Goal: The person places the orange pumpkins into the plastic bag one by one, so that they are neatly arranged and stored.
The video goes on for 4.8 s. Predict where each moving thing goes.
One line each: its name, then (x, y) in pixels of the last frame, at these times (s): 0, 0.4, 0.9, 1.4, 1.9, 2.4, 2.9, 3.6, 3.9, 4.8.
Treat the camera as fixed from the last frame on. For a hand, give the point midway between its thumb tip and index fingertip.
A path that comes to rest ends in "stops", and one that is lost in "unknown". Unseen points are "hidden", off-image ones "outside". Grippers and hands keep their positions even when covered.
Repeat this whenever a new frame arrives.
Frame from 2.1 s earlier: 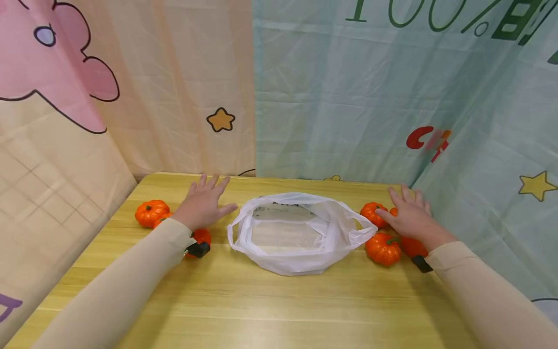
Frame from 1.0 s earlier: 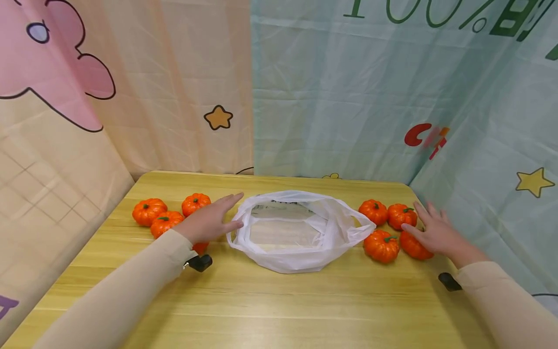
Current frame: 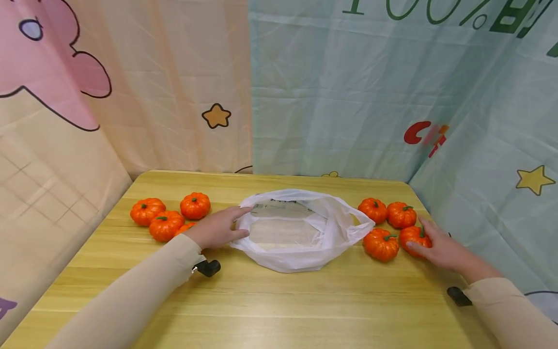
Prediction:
small orange pumpkin: (415, 241) (415, 240) (415, 238) (410, 217) (384, 200) (349, 192) (305, 200) (272, 216) (268, 218) (266, 218)
right hand: (413, 231) (412, 236) (412, 236) (406, 214) (380, 197) (345, 192) (301, 199) (269, 217) stops

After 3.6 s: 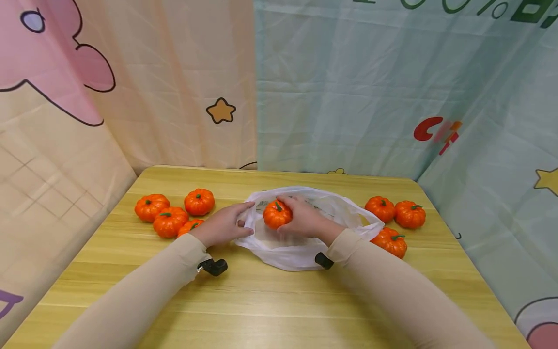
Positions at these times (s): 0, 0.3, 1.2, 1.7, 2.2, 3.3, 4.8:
right hand: (274, 215) (271, 216) (271, 215) (269, 214) (269, 214) (352, 176) (410, 210)

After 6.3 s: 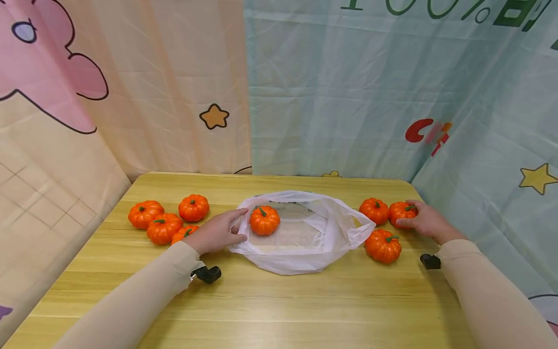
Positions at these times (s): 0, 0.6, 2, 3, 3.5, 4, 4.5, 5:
small orange pumpkin: (402, 214) (403, 214) (359, 172) (294, 201) (293, 214) (292, 215) stops
right hand: (403, 212) (405, 211) (357, 170) (290, 200) (290, 215) stops

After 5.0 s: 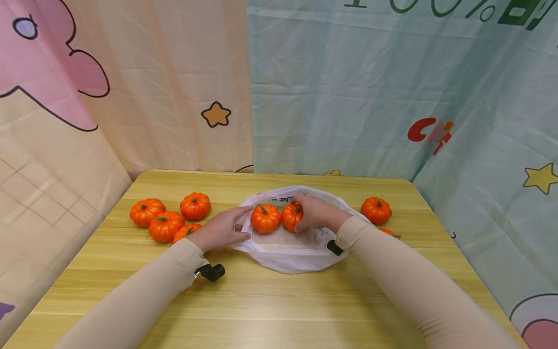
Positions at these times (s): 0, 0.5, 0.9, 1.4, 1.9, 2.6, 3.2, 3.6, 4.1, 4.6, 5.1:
small orange pumpkin: (376, 210) (376, 210) (376, 210) (376, 210) (376, 210) (377, 210) (376, 210) (377, 210) (377, 210) (377, 210) (382, 194)
right hand: (290, 217) (296, 215) (310, 205) (350, 186) (379, 199) (377, 210) (377, 210) (377, 210) (377, 210) (377, 209) (382, 193)

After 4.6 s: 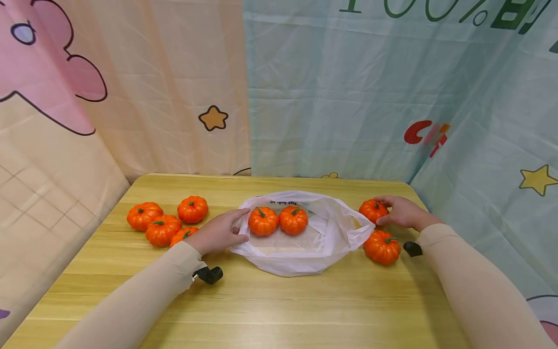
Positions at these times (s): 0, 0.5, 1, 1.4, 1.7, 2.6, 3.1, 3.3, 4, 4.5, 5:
small orange pumpkin: (373, 212) (378, 196) (366, 183) (330, 183) (306, 191) (319, 216) (321, 219) (321, 219) (319, 222) (319, 219) (319, 217)
right hand: (375, 212) (379, 196) (368, 182) (332, 183) (307, 191) (321, 217) (323, 219) (323, 219) (320, 222) (323, 219) (327, 218)

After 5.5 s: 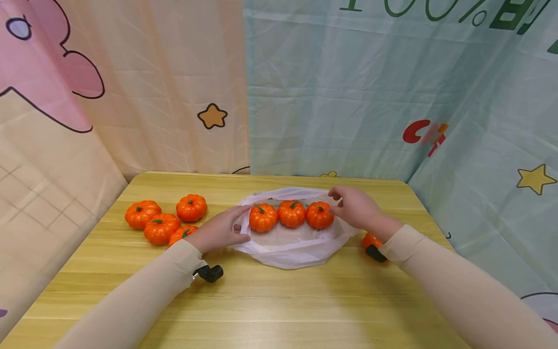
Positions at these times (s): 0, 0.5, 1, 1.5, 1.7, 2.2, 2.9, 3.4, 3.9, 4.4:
small orange pumpkin: (372, 243) (372, 243) (372, 243) (383, 246) (383, 246) (384, 246) (389, 236) (394, 209) (368, 187) (320, 184)
right hand: (329, 204) (357, 201) (378, 227) (379, 242) (378, 245) (378, 246) (384, 235) (389, 207) (363, 187) (318, 185)

